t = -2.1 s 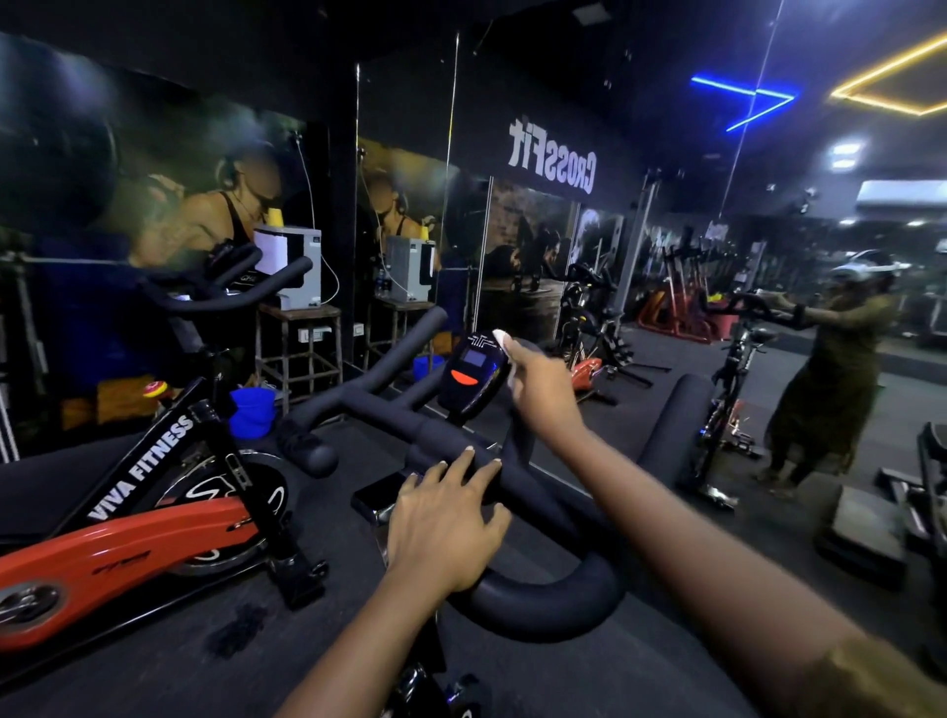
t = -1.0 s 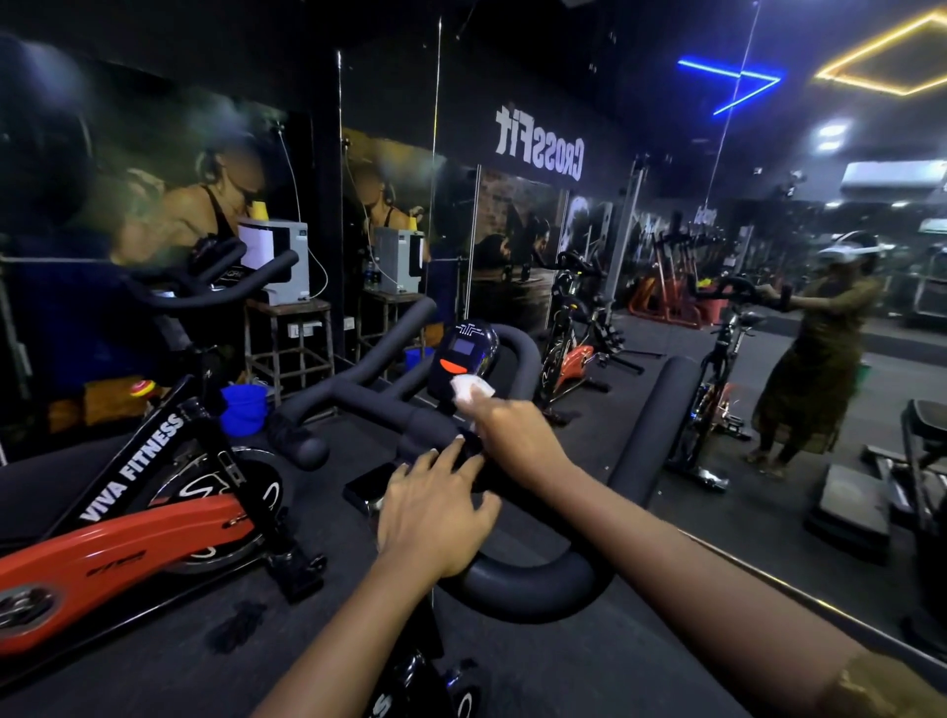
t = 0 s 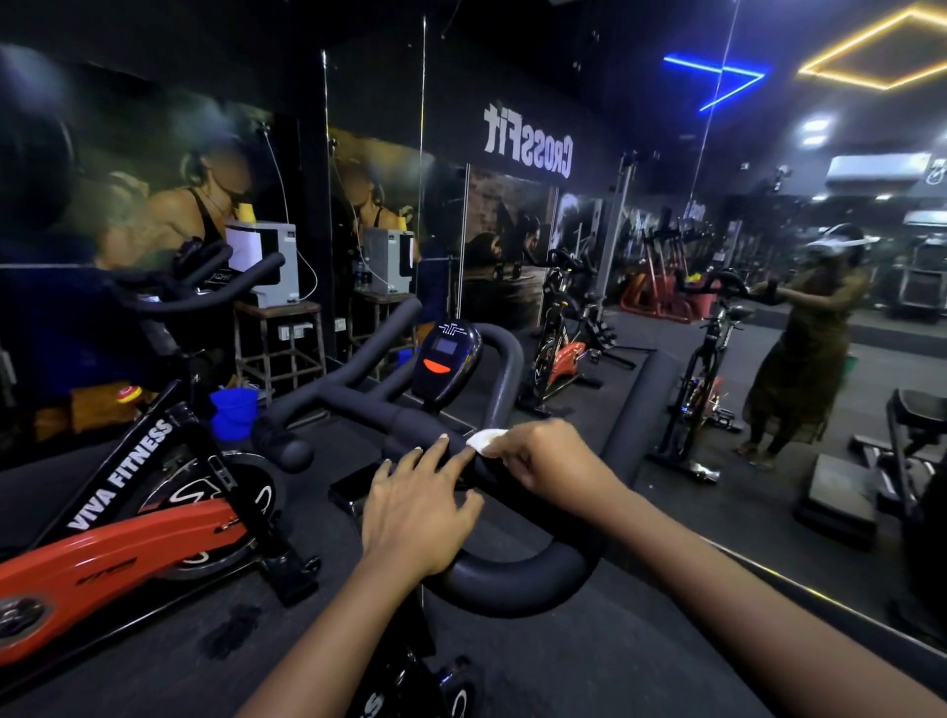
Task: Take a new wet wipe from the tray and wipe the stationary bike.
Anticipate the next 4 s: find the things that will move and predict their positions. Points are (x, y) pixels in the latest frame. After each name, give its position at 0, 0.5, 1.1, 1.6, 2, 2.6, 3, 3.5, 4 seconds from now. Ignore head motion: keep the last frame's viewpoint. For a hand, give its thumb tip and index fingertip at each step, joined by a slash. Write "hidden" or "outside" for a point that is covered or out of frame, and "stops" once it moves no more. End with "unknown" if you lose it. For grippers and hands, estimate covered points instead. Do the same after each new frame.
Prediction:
white wet wipe: (484, 441) (495, 391) (390, 424) (489, 468) (493, 395) (603, 413) (593, 491) (515, 467) (560, 561)
left hand: (476, 479)/(473, 426) (472, 479)/(472, 429) (447, 519)/(443, 492) (441, 523)/(443, 484) (459, 527)/(466, 483) (497, 539)/(497, 509) (493, 539)/(495, 506) (495, 540)/(489, 524) (487, 561)/(506, 493)
right hand: (510, 449)/(483, 446) (497, 424)/(497, 428) (400, 441)/(397, 433) (520, 488)/(495, 487) (522, 411)/(496, 394) (644, 436)/(606, 416) (589, 512)/(579, 483) (550, 499)/(520, 478) (591, 584)/(569, 553)

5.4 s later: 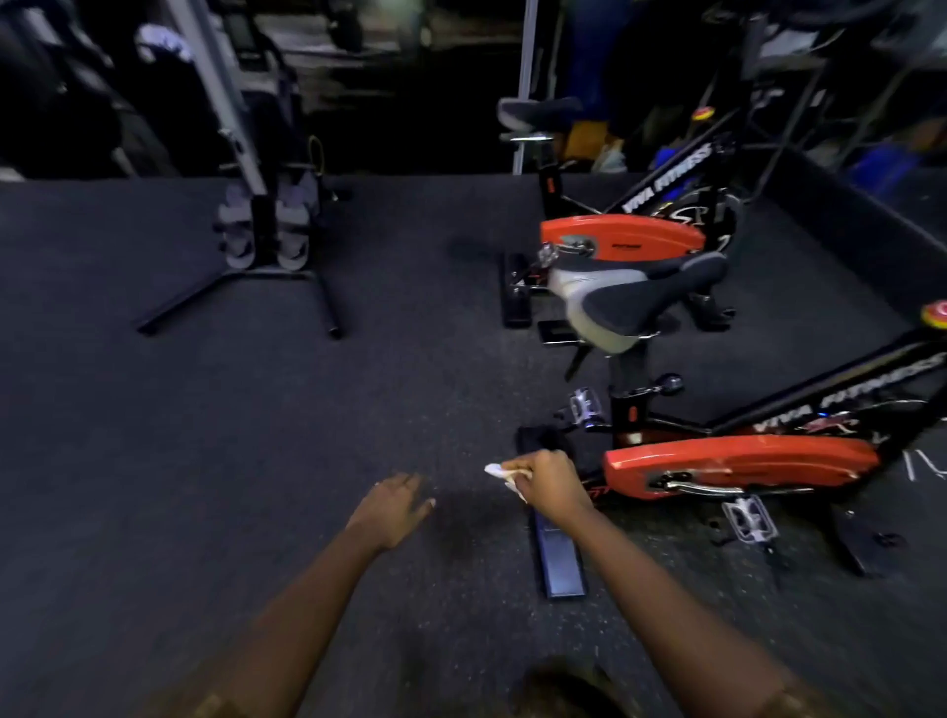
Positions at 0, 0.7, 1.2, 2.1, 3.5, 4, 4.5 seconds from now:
white wet wipe: (503, 474) (375, 329) (467, 231) (728, 152) outside outside outside
left hand: (433, 493)/(427, 467) (319, 332)/(316, 324) (421, 225)/(430, 221) (690, 152)/(710, 153) outside stops
right hand: (512, 479)/(499, 467) (387, 327)/(380, 322) (470, 231)/(474, 236) (730, 156)/(740, 148) outside outside outside

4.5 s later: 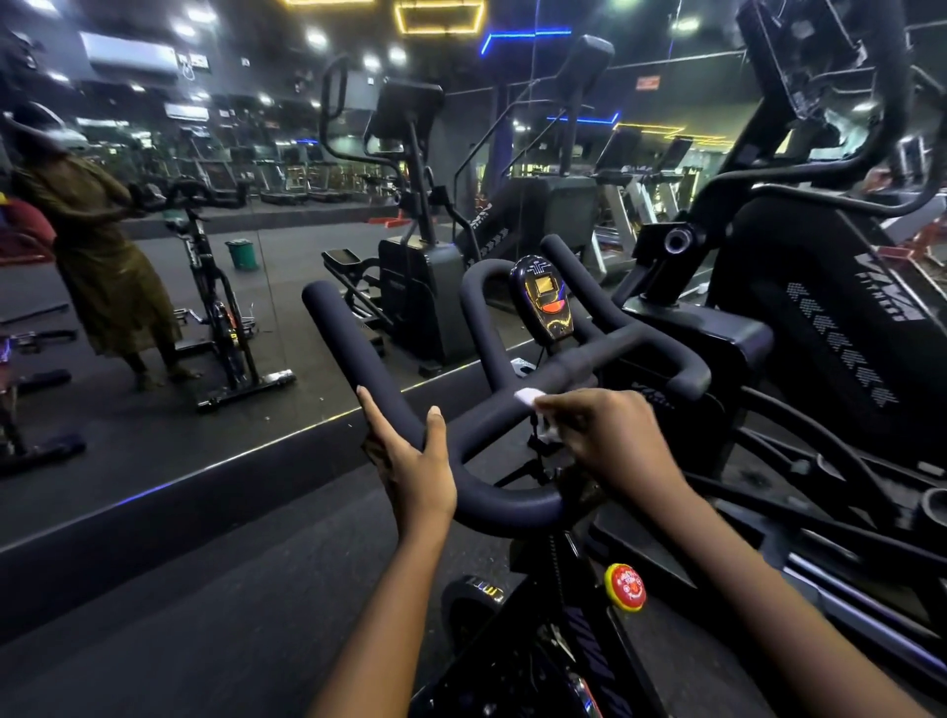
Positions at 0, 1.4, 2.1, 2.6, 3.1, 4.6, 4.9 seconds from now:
white wet wipe: (531, 400) (626, 446) (584, 429) (556, 442) (615, 424) (467, 488) (563, 492)
left hand: (431, 407)/(359, 386) (529, 524)/(486, 461) (532, 524)/(486, 468) (528, 526)/(487, 469) (527, 526)/(489, 469) (446, 472)/(379, 447) (438, 452)/(385, 438)
right hand: (557, 424)/(531, 399) (635, 491)/(625, 454) (608, 448)/(578, 427) (590, 463)/(559, 432) (639, 458)/(613, 424) (502, 518)/(474, 499) (589, 496)/(565, 491)

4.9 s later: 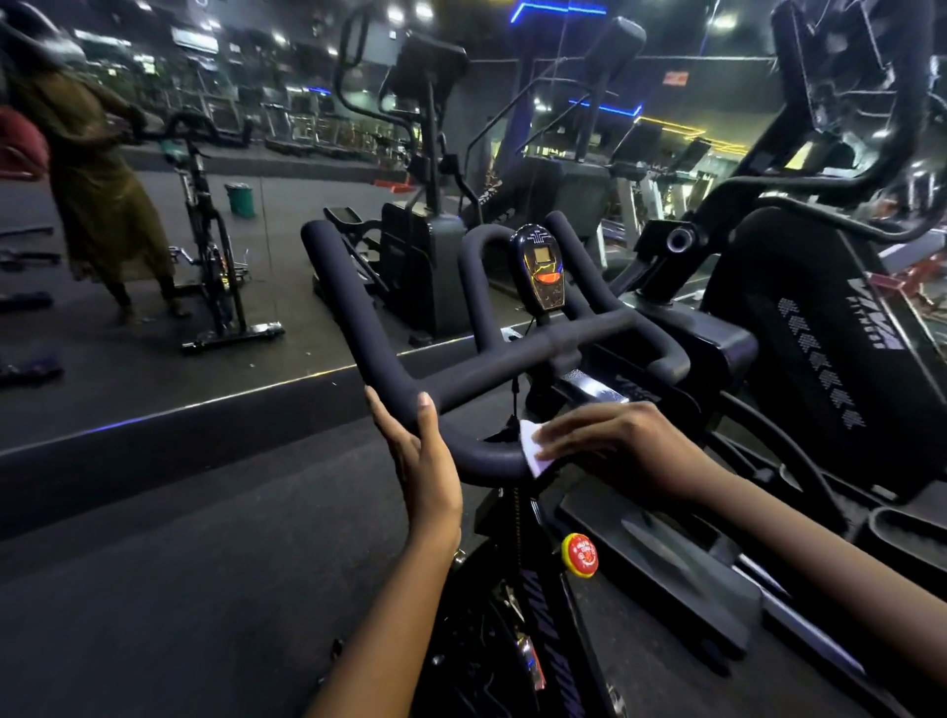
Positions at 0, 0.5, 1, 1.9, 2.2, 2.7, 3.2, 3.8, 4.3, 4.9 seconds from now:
white wet wipe: (533, 446) (379, 346) (332, 251) (323, 259) (365, 343) (362, 302) (325, 221) (329, 224) (440, 368) (497, 293)
left hand: (418, 397)/(369, 380) (392, 390)/(362, 376) (406, 340)/(363, 337) (396, 339)/(353, 341) (392, 339)/(363, 333) (391, 339)/(351, 340) (387, 317)/(330, 299) (384, 315)/(328, 299) (458, 348)/(401, 305) (513, 386)/(487, 333)
right hand: (556, 451)/(535, 445) (405, 368)/(376, 362) (352, 258)/(330, 252) (342, 272)/(319, 270) (396, 350)/(372, 358) (392, 312)/(367, 299) (361, 226)/(326, 218) (363, 230)/(337, 217) (464, 364)/(429, 366) (525, 320)/(499, 298)

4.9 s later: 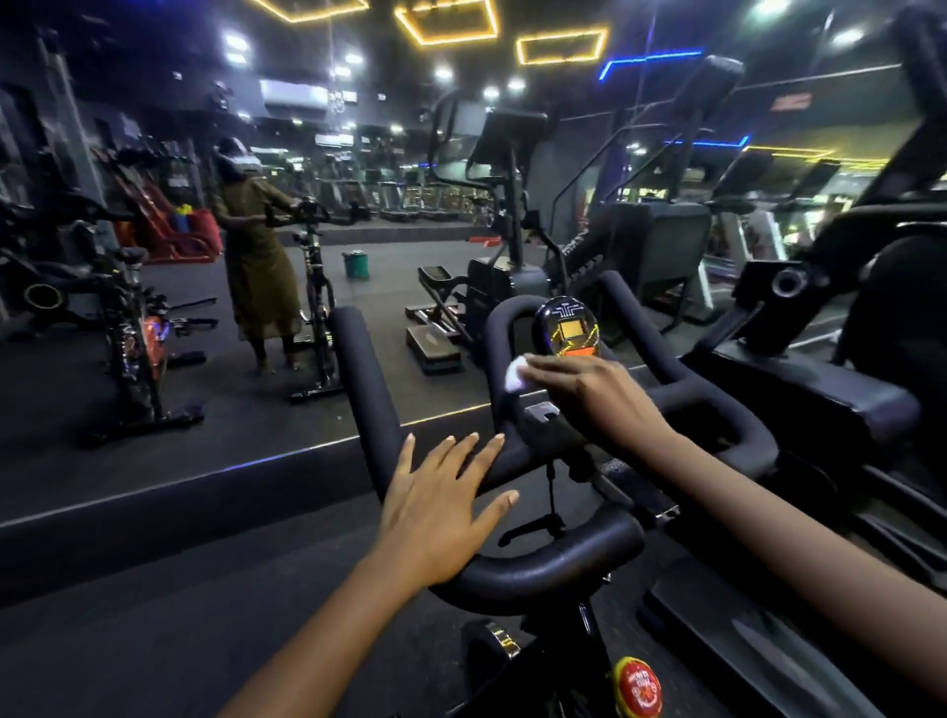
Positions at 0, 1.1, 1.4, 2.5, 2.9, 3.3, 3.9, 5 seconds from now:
white wet wipe: (516, 375) (496, 370) (578, 295) (592, 356) (580, 315) (579, 379) (611, 429) (616, 470)
left hand: (513, 492)/(501, 421) (509, 480)/(499, 420) (543, 470)/(543, 404) (539, 481)/(548, 410) (531, 487)/(547, 411) (543, 486)/(549, 410) (546, 507)/(567, 434) (550, 516)/(568, 452)
right hand: (548, 404)/(519, 380) (509, 393)/(481, 374) (588, 322)/(564, 295) (592, 404)/(586, 348) (595, 356)/(581, 315) (599, 423)/(575, 381) (625, 463)/(616, 447) (645, 502)/(615, 473)

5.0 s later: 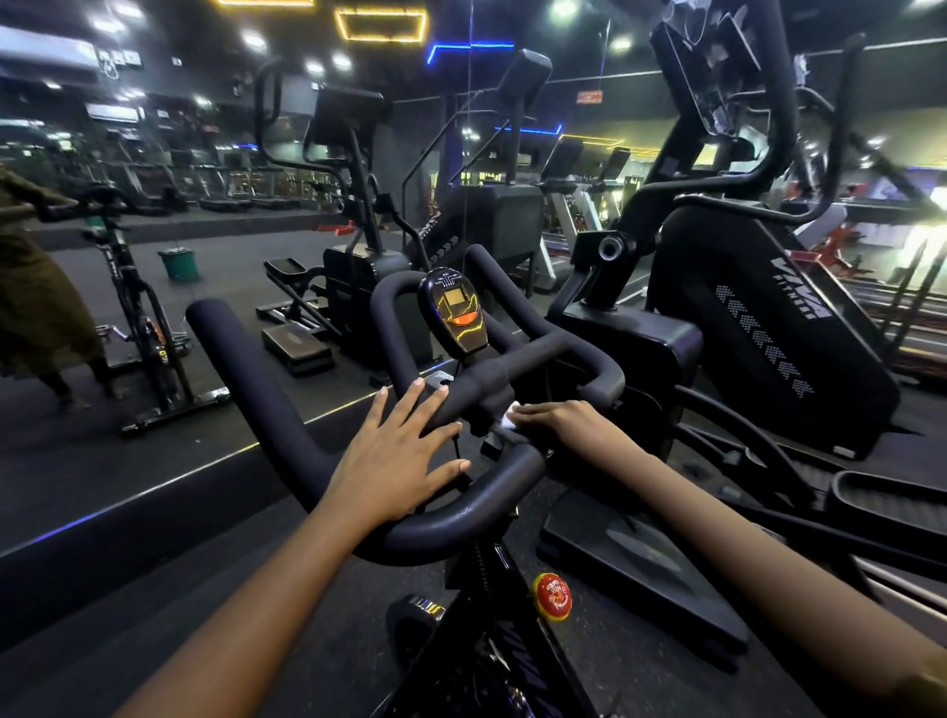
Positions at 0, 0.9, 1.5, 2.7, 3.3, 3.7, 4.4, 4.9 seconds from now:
white wet wipe: (511, 416) (570, 440) (543, 439) (444, 289) (460, 390) outside hidden hidden
left hand: (468, 461)/(469, 408) (466, 454)/(460, 411) (470, 454)/(462, 412) (462, 455)/(467, 399) (451, 452)/(433, 405) outside unknown
right hand: (538, 437)/(510, 419) (600, 438)/(568, 424) (572, 463)/(540, 448) (463, 329)/(444, 290) (478, 396)/(456, 372) outside unknown

